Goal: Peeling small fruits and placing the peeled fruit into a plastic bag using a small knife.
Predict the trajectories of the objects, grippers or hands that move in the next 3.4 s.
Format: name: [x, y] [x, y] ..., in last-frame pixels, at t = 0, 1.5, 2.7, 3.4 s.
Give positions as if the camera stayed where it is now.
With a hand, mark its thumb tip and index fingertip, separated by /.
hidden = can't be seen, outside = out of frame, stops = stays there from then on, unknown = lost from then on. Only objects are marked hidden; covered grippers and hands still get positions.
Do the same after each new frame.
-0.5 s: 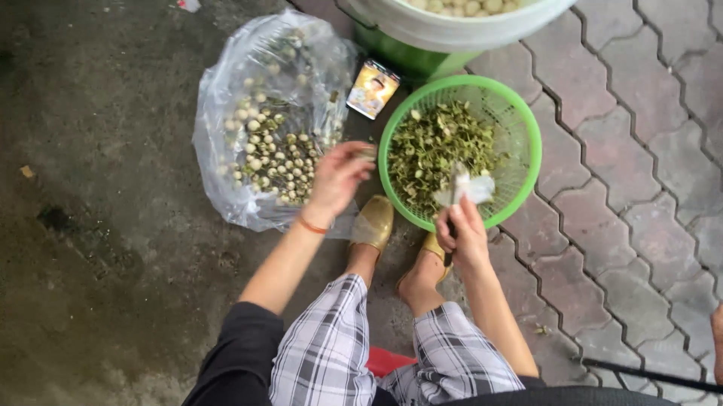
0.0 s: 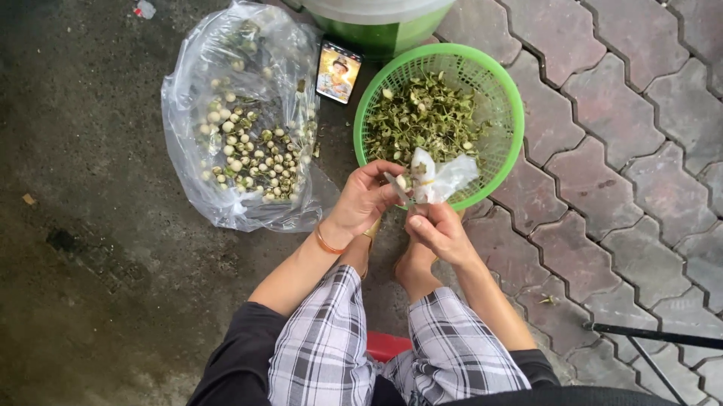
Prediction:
small knife: [411, 201] [417, 202] [402, 206] [424, 208]
small round white fruit: [402, 182] [398, 191] [394, 191] [407, 204]
left hand: [404, 188]/[404, 169] [399, 198]/[395, 176] [394, 191]/[392, 181] [403, 208]/[406, 194]
right hand: [409, 215]/[407, 231] [422, 205]/[421, 221] [404, 215]/[402, 180] [421, 217]/[417, 219]

